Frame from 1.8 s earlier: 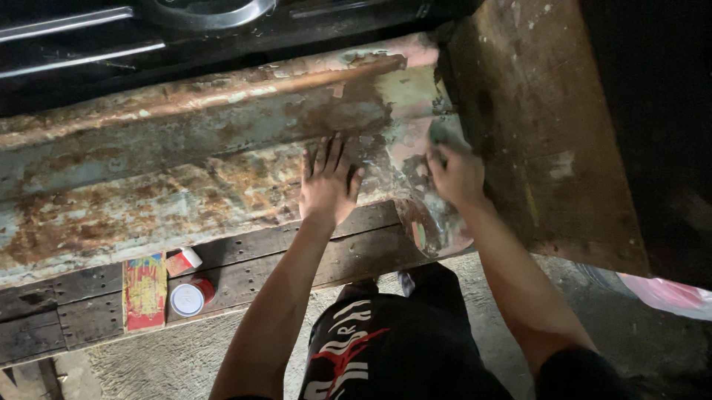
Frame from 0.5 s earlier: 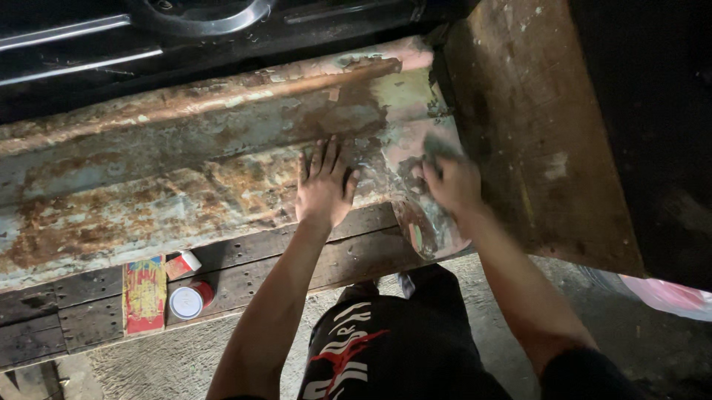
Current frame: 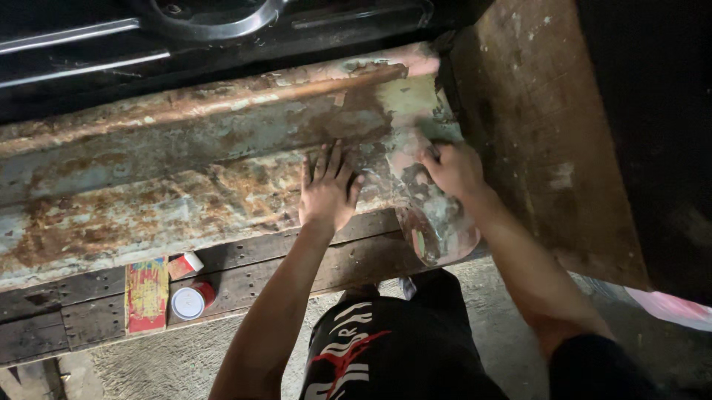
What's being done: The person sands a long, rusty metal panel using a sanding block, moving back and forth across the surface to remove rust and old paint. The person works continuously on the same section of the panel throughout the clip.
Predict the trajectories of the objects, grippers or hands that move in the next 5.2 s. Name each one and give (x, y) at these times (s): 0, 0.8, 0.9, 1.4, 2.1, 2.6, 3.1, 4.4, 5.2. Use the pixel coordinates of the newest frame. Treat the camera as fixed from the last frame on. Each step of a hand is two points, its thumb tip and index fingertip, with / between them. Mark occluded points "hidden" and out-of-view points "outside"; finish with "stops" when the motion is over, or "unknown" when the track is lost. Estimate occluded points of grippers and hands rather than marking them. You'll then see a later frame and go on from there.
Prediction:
green-gray sandpaper pad: (441, 136) (445, 197) (447, 194) (441, 160) (460, 209) (465, 220) (460, 219) (458, 242) (451, 220)
left hand: (360, 179)/(350, 151) (362, 177)/(351, 147) (361, 178)/(350, 151) (361, 178)/(351, 151) (362, 194)/(360, 156) (359, 180)/(337, 146) (350, 178)/(333, 142) (347, 179)/(328, 143) (348, 181)/(326, 144)
right hand: (419, 150)/(430, 154) (434, 216)/(445, 222) (432, 208)/(439, 210) (414, 183)/(430, 143) (443, 230)/(448, 204) (444, 244)/(449, 217) (440, 246)/(444, 218) (450, 270)/(446, 244) (436, 252)/(438, 226)

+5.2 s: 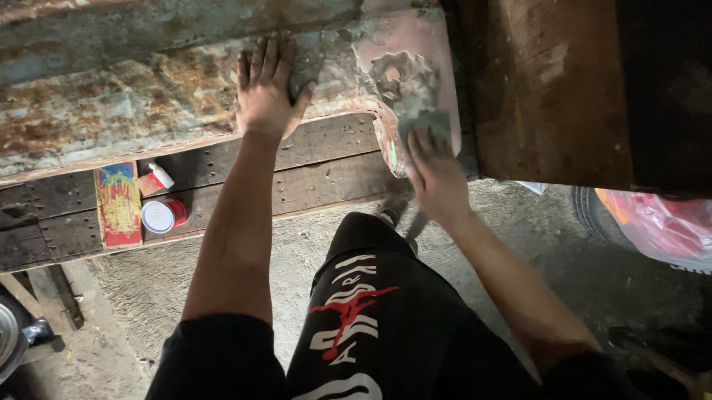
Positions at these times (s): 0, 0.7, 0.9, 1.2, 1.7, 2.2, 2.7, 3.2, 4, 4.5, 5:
green-gray sandpaper pad: (425, 129) (426, 142) (438, 105) (426, 146) (427, 148) (424, 147) (425, 151) (429, 146) (434, 80) (424, 116) (422, 134)
right hand: (406, 165)/(412, 137) (414, 170)/(416, 144) (424, 133)/(428, 106) (415, 176)/(418, 148) (415, 182)/(417, 152) (413, 180)/(415, 153) (414, 188)/(415, 159) (417, 183)/(420, 154) (425, 111)/(426, 122) (415, 148)/(417, 118) (411, 167)/(412, 141)

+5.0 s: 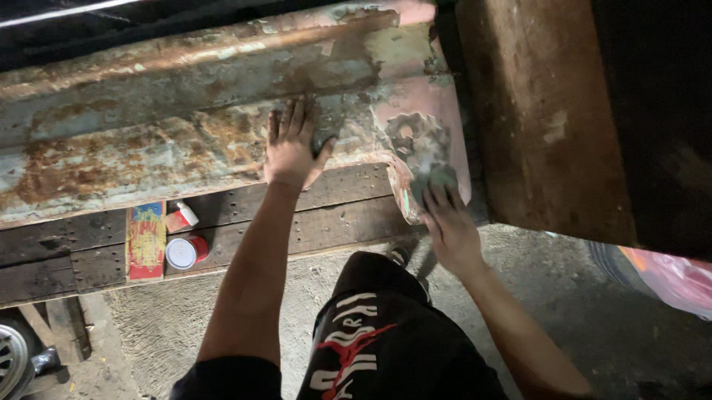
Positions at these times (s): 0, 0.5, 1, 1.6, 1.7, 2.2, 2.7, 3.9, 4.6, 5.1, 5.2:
green-gray sandpaper pad: (434, 184) (432, 184) (425, 119) (426, 119) (414, 135) (435, 120) (436, 169) (436, 180) (435, 148) (435, 185) (439, 147)
right hand: (423, 214)/(424, 190) (424, 216)/(424, 188) (410, 144)/(411, 117) (414, 148)/(417, 145) (407, 169)/(410, 154) (427, 148)/(427, 121) (424, 196)/(428, 166) (424, 202)/(427, 177) (418, 172)/(424, 142) (425, 209)/(427, 182) (432, 176)/(433, 170)

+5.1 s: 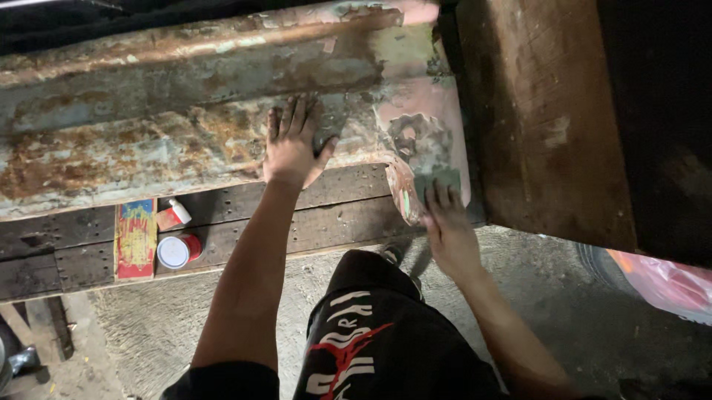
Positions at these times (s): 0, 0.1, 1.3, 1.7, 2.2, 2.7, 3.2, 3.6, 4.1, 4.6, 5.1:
green-gray sandpaper pad: (437, 187) (440, 148) (443, 135) (456, 182) (451, 163) (455, 130) (444, 118) (433, 143) (435, 157) (424, 163) (439, 151)
right hand: (427, 211)/(429, 183) (433, 177)/(433, 171) (436, 162)/(439, 139) (448, 204)/(452, 180) (440, 189)/(443, 163) (442, 147)/(451, 120) (436, 142)/(437, 132) (434, 169)/(423, 149) (437, 187)/(432, 164) (424, 195)/(418, 168) (438, 184)/(433, 164)

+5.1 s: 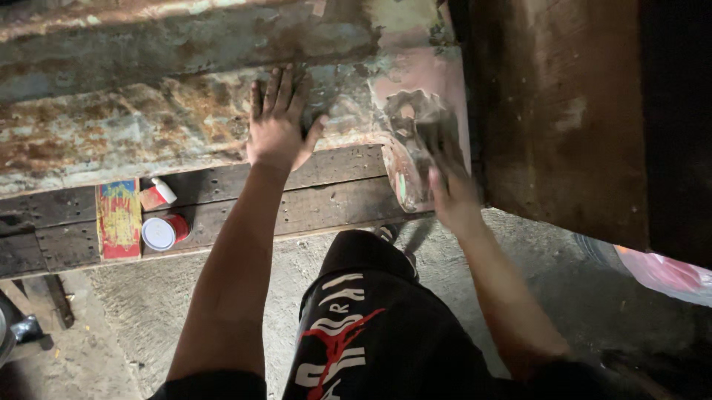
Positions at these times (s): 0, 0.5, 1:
green-gray sandpaper pad: (436, 131) (434, 103) (412, 86)
right hand: (434, 169)/(430, 146) (430, 135)/(427, 119) (410, 112)/(405, 86)

